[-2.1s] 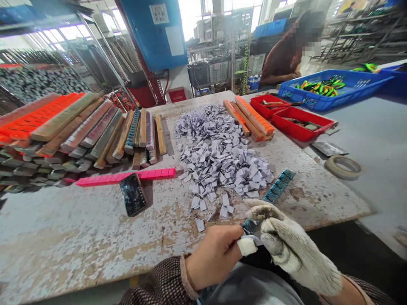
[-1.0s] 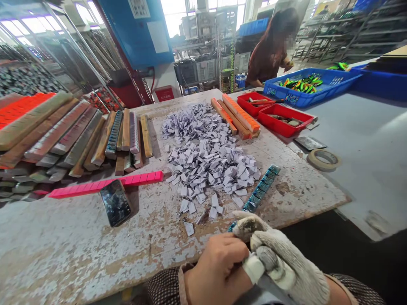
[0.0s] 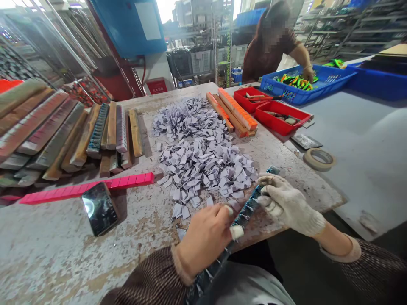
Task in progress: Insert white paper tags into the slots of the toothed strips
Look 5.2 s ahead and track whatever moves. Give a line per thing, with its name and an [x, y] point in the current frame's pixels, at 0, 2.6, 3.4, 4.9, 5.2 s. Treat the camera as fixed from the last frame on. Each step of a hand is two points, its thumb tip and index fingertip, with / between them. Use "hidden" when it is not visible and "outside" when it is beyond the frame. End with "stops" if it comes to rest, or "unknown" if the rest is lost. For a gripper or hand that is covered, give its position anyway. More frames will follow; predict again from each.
teal toothed strip: [233, 233] [243, 217] [247, 220] [248, 232] [245, 235]
left hand: [236, 229]/[230, 220] [255, 242]/[247, 225] [243, 242]/[246, 223] [259, 198]/[255, 177] [261, 210]/[248, 223]
right hand: [261, 196]/[262, 199] [275, 198]/[270, 198] [265, 192]/[269, 194] [280, 179]/[267, 177] [282, 185]/[268, 177]

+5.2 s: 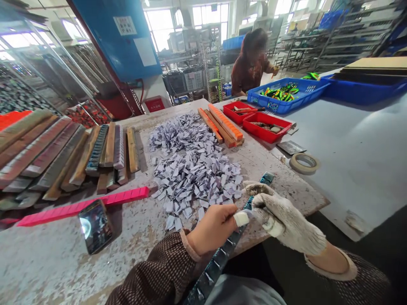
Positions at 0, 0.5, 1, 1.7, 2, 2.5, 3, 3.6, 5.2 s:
teal toothed strip: [230, 241] [230, 241] [244, 216] [242, 221] [243, 220] [242, 220] [243, 221] [243, 221] [244, 208]
white paper tag: [249, 214] [267, 230] [270, 219] hidden hidden hidden hidden hidden hidden
left hand: [244, 216]/[233, 230] [272, 236]/[245, 244] [266, 236]/[257, 237] [240, 242]/[246, 223] [240, 242]/[246, 226] [238, 240]/[244, 224] [238, 240]/[245, 225] [240, 238]/[246, 223] [256, 220]/[248, 220]
right hand: [260, 191]/[249, 185] [277, 232]/[269, 228] [275, 211]/[271, 215] [263, 189]/[254, 184] [263, 188]/[261, 192] [264, 191]/[262, 193] [266, 187]/[266, 191] [270, 193]/[265, 192] [263, 208]/[258, 211]

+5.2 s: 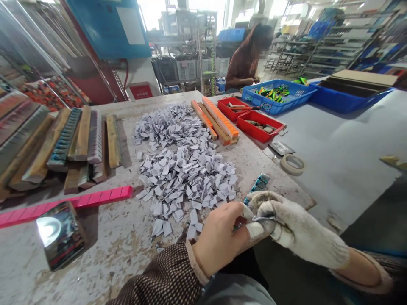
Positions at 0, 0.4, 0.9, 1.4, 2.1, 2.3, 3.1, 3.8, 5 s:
teal toothed strip: [242, 213] [242, 213] [236, 223] [231, 232] [235, 233] [233, 236] [234, 233] [234, 234] [234, 228]
left hand: [255, 227]/[247, 226] [255, 230]/[248, 245] [236, 230]/[236, 218] [233, 244]/[232, 232] [235, 245]/[233, 234] [235, 246]/[234, 234] [237, 244]/[234, 233] [236, 246]/[234, 234] [217, 188]/[220, 187]
right hand: [264, 214]/[258, 216] [269, 213]/[256, 217] [268, 192]/[268, 196] [256, 187]/[257, 190] [265, 194]/[261, 196] [265, 194]/[261, 196] unknown

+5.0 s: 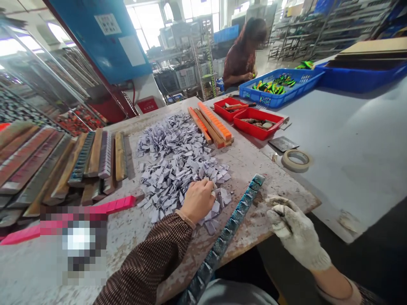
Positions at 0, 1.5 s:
left hand: [209, 194]/[213, 193] [226, 180]/[224, 168]

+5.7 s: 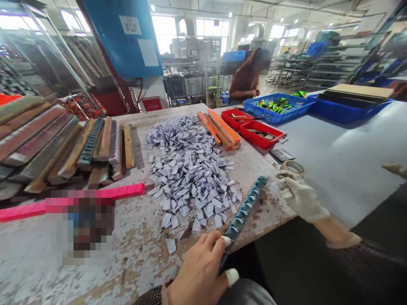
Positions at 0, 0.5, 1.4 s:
teal toothed strip: [231, 233] [235, 228] [234, 225]
left hand: [227, 275]/[228, 249] [218, 277]/[228, 247] [229, 210]/[229, 203]
right hand: [280, 184]/[277, 184] [264, 186]/[259, 184] unknown

